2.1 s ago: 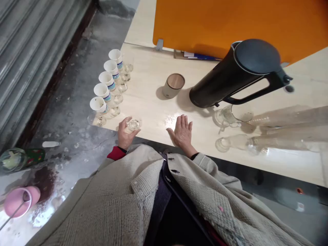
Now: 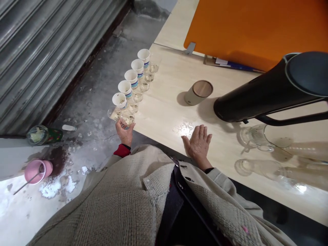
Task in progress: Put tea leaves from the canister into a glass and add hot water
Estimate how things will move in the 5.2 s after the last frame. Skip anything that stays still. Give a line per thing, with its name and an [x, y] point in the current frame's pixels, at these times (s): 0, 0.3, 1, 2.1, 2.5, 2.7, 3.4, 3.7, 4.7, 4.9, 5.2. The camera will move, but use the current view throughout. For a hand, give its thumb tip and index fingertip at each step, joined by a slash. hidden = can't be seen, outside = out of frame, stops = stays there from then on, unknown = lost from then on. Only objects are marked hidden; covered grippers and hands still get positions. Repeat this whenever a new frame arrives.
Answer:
clear glass: [258, 167] [258, 167] [258, 167] [268, 165] [271, 165] [272, 166] [284, 177] [211, 124] [184, 115] [188, 113] [188, 113]
left hand: [134, 122]/[123, 119] [134, 122]/[122, 119] [134, 127]/[125, 123] [184, 128]/[185, 119] [182, 127]/[183, 120] [182, 127]/[183, 119] [178, 122]/[180, 115] [172, 118]/[174, 110] [173, 120]/[175, 112] stops
right hand: [183, 136]/[197, 125] [183, 136]/[197, 125] [183, 134]/[197, 124] [260, 154]/[266, 152] [267, 164]/[258, 164] [270, 169]/[264, 169] [301, 174]/[291, 170] [209, 127]/[202, 128] [187, 118]/[185, 113] [199, 110]/[204, 99] [194, 90]/[210, 75]

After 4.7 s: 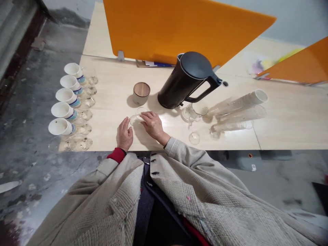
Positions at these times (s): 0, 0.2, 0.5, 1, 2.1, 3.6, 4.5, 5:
beige tea canister: [141, 95] [141, 95] [140, 96] [146, 89] [141, 136] [140, 134] [141, 135] [142, 135]
round wooden lid: [141, 90] [141, 90] [141, 90] [151, 84] [143, 134] [171, 130] stops
long golden spoon: [195, 113] [195, 113] [195, 113] [195, 113] [195, 113] [199, 112] [163, 132] [147, 135]
left hand: [130, 127]/[130, 119] [131, 127]/[131, 119] [131, 127]/[131, 119] [131, 128]/[131, 119] [144, 146]/[136, 126] [145, 142]/[136, 124] [147, 145]/[137, 125] [147, 145]/[138, 125]
right hand: [141, 121]/[138, 117] [146, 112]/[146, 101] [136, 96]/[143, 81] [142, 92]/[148, 74] [135, 142]/[140, 123] [208, 114]/[213, 114] [179, 137]/[174, 135] [152, 138]/[147, 136]

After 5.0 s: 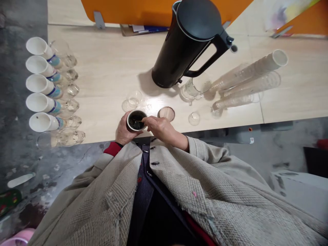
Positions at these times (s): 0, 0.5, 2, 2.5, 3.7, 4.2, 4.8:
long golden spoon: [142, 122] [142, 119] [141, 123] [143, 119] [140, 101] [149, 93] [218, 88]
right hand: [147, 124]/[141, 123] [153, 114]/[151, 117] [149, 124]/[142, 124] [153, 116]/[150, 119] [151, 106]/[143, 105] [168, 94]/[163, 94] [236, 95]/[232, 97]

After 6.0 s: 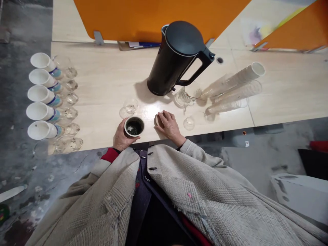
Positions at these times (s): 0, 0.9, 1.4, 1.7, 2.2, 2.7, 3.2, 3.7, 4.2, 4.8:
beige tea canister: [134, 128] [132, 130] [146, 108] [134, 79] [126, 82] stops
round wooden lid: [159, 121] [133, 129] [151, 105] [137, 72] [125, 75] stops
black electric kettle: [173, 59] [173, 59] [173, 59] [173, 59] [173, 59] [173, 59] [173, 59] [172, 62] [172, 76] [173, 112]
left hand: [140, 137]/[127, 118] [139, 138]/[127, 120] [142, 139]/[134, 121] [139, 137]/[134, 122] [138, 136]/[134, 123] [135, 133]/[134, 125] [134, 133]/[134, 127] [134, 132]/[134, 126] [134, 132]/[134, 127] [150, 138]/[146, 119]
right hand: [155, 125]/[157, 113] [125, 142]/[126, 120] [144, 115]/[148, 87] [129, 82]/[130, 59] [121, 85]/[121, 67] [124, 116]/[124, 99] [132, 114]/[135, 97] [205, 56]/[203, 58] [191, 80]/[190, 95] [197, 122]/[201, 131]

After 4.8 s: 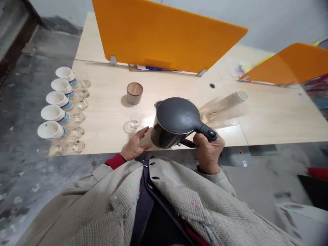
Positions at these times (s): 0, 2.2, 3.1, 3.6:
black electric kettle: [173, 123] hidden [167, 88] hidden
left hand: [151, 146]/[149, 128] [158, 147]/[154, 125] [131, 142]/[130, 133] [125, 132]/[123, 124]

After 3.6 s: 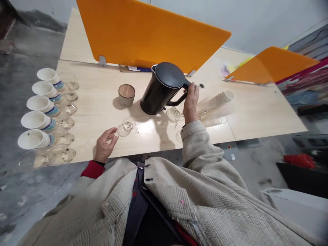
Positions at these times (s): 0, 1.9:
left hand: [118, 136]/[116, 128] [125, 135]/[123, 122]

